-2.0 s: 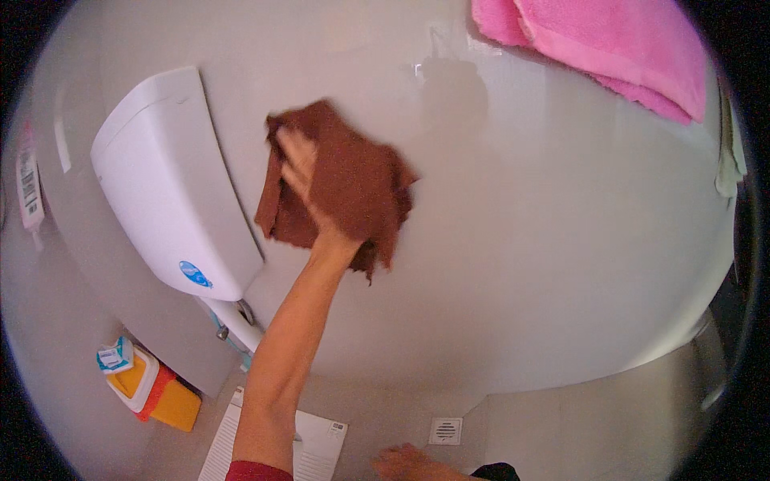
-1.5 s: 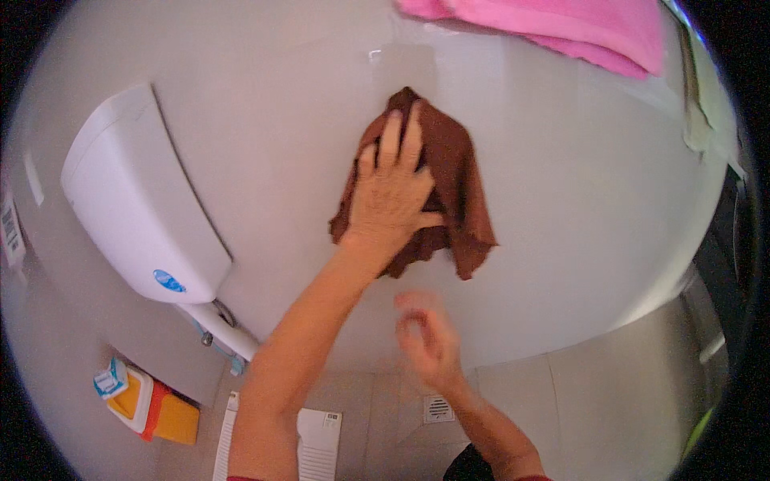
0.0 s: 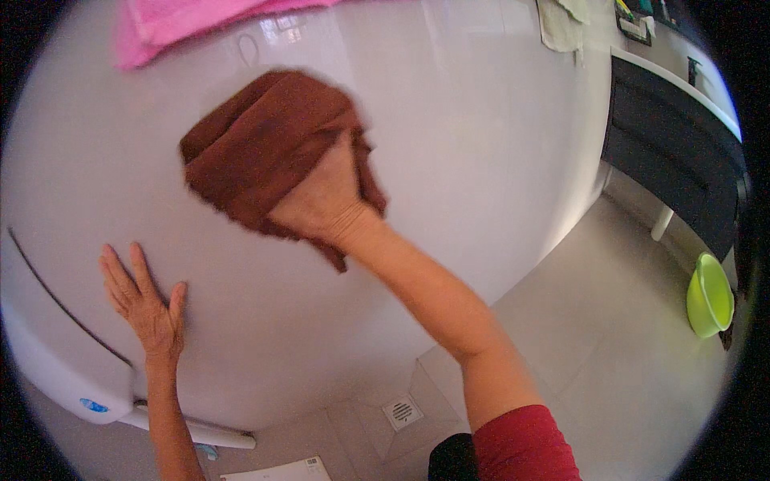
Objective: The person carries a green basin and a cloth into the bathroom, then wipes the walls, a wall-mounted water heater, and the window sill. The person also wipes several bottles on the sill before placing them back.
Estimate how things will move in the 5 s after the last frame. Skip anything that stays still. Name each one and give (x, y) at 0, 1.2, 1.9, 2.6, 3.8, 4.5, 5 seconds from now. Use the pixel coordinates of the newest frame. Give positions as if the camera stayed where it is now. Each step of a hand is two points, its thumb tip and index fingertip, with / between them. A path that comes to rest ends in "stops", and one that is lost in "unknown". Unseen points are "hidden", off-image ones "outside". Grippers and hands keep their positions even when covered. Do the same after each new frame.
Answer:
brown cloth: (279, 154) (281, 202) (496, 254) (435, 226) (385, 269) (453, 312) (331, 402)
left hand: (184, 280)/(134, 244) (189, 277)/(137, 240) (187, 276)/(141, 242) (175, 278)/(135, 246) (243, 428)/(210, 396) outside outside
right hand: (246, 188)/(255, 123) (244, 255)/(240, 215) (494, 234)/(496, 233) (402, 229)/(420, 210) (334, 285)/(339, 267) (415, 316)/(434, 306) (327, 379)/(335, 377)

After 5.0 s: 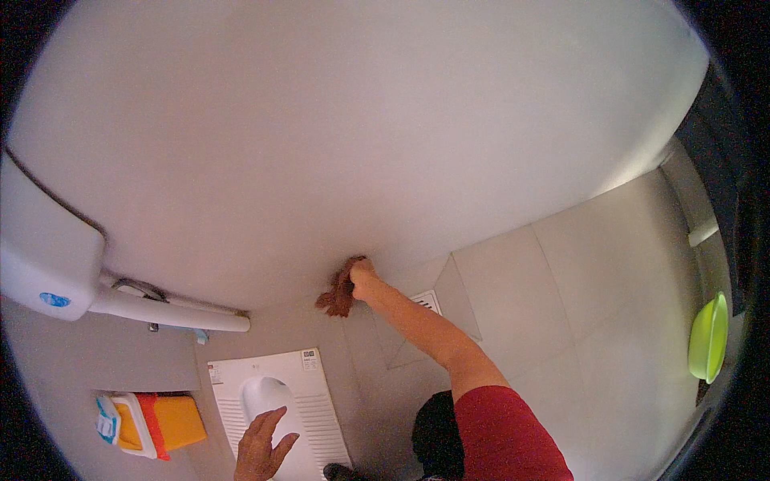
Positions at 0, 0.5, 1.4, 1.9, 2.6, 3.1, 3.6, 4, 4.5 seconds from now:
brown cloth: (340, 289) (478, 219) (220, 301) (249, 192) (397, 26) outside (653, 110) (647, 62) (599, 192)
left hand: (300, 439)/(285, 412) (298, 450)/(285, 421) (265, 475)/(251, 445) (281, 447)/(279, 417) (338, 407)/(332, 380) (408, 193)/(408, 117) (542, 10)/outside outside unknown
right hand: (342, 261)/(350, 260) (474, 201)/(472, 208) (218, 281)/(213, 279) (247, 141)/(234, 132) (347, 37)/outside outside (639, 79)/(641, 86) (641, 45)/(640, 39) (606, 175)/(605, 176)

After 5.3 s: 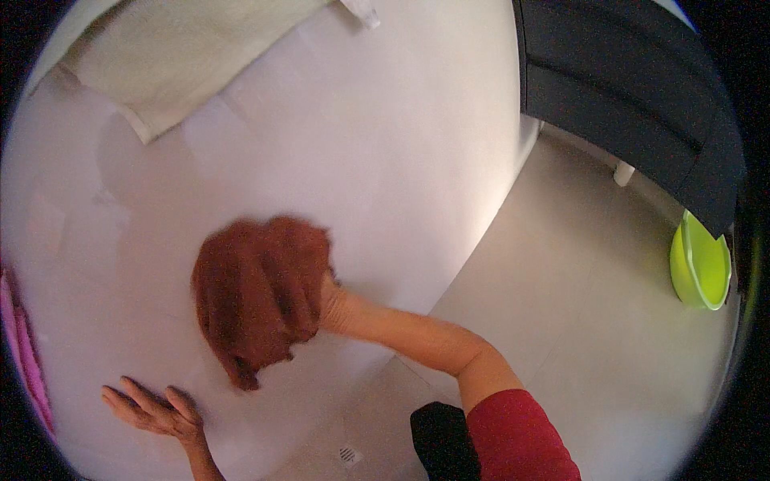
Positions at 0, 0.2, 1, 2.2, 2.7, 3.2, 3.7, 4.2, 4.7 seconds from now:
brown cloth: (261, 289) (384, 230) (410, 259) (270, 337) (176, 346) (152, 365) (149, 448) (246, 450) (110, 427)
left hand: (166, 391)/(122, 379) (164, 383)/(118, 371) (187, 370)/(139, 360) (202, 380)/(161, 370) (230, 428)/(188, 428) outside outside stops
right hand: (259, 313)/(244, 261) (360, 225)/(374, 188) (370, 253)/(398, 237) (248, 350)/(240, 302) (178, 377)/(164, 348) (165, 401)/(140, 379) (165, 468)/(149, 453) (253, 454)/(245, 454) (118, 436)/(111, 424)

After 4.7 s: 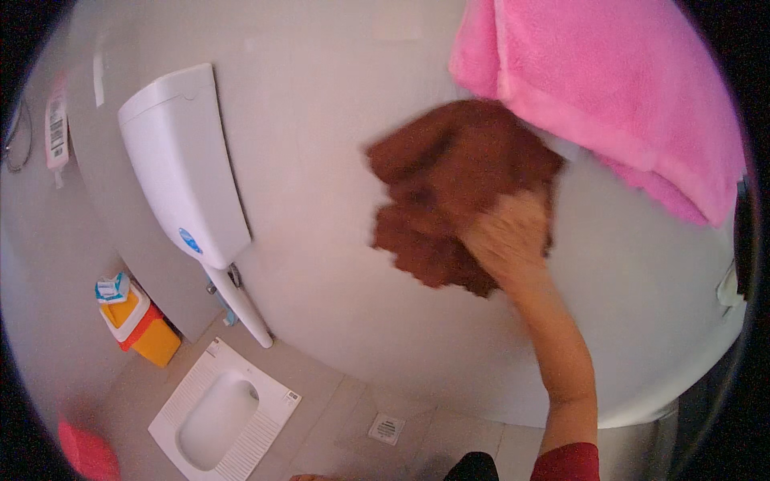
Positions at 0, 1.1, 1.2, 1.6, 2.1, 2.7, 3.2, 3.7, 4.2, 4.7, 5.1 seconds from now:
brown cloth: (460, 190) (431, 258) (445, 269) (588, 313) hidden hidden hidden hidden hidden hidden hidden
right hand: (454, 207)/(461, 192) (407, 268)/(407, 251) (418, 277)/(418, 259) (583, 344)/(583, 331) unknown

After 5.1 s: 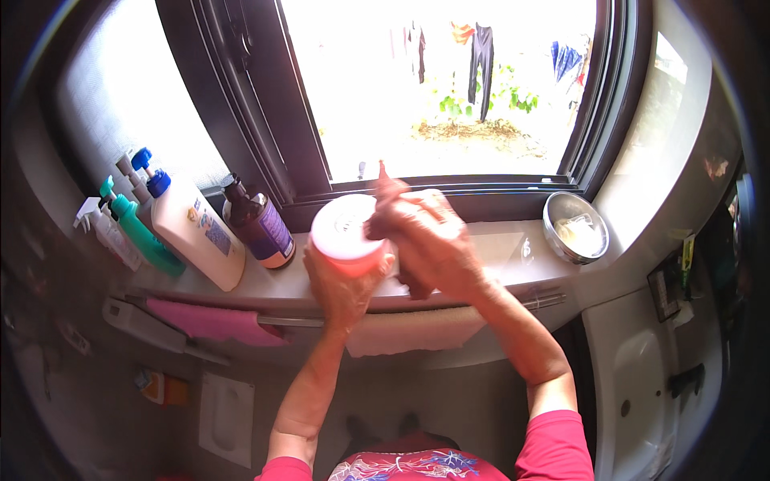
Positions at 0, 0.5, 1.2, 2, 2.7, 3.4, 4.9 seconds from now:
brown cloth: (403, 234) (397, 226) (391, 218) (393, 320) (425, 257) (455, 343) (306, 285)
pink jar with pale lid: (350, 237) (367, 239) (358, 235) (359, 256) (387, 237) (470, 228) (470, 228)
dark bottle with purple label: (259, 225) (259, 225) (259, 225) (259, 225) (259, 225) (259, 225) (288, 305)
left hand: (384, 251)/(332, 225) (406, 268)/(336, 224) (383, 254)/(332, 220) (377, 285)/(300, 241) (412, 263)/(352, 226) (457, 263)/(410, 209) (331, 353)/(302, 284)
right hand: (397, 245)/(384, 229) (371, 195)/(368, 191) (409, 177)/(398, 176) (347, 298)/(354, 285) (432, 245)/(445, 216) (462, 327)/(464, 307) (301, 251)/(286, 244)

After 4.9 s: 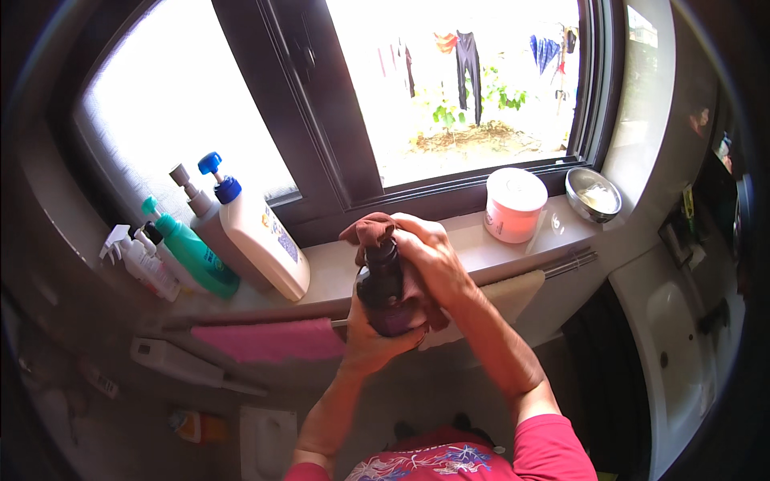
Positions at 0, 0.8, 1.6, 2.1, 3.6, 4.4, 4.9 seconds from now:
brown cloth: (403, 265) (423, 317) (510, 304) (529, 316) (486, 338) (457, 347) (338, 269)
dark bottle with purple label: (385, 289) (411, 363) (471, 309) (516, 356) (453, 203) stops
white bottle with blue pump: (263, 240) (263, 240) (263, 240) (263, 240) (263, 240) (256, 234) (299, 236)
left hand: (425, 330)/(386, 273) (407, 395)/(432, 328) (495, 330)/(457, 298) (517, 397)/(500, 323) (482, 216)/(436, 193) (298, 254)/(252, 259) (335, 271)/(292, 258)
right hand: (398, 233)/(377, 233) (438, 315)/(415, 288) (514, 316)/(516, 294) (558, 311)/(517, 323) (497, 332)/(487, 314) (468, 339)/(456, 325) (341, 291)/(348, 245)

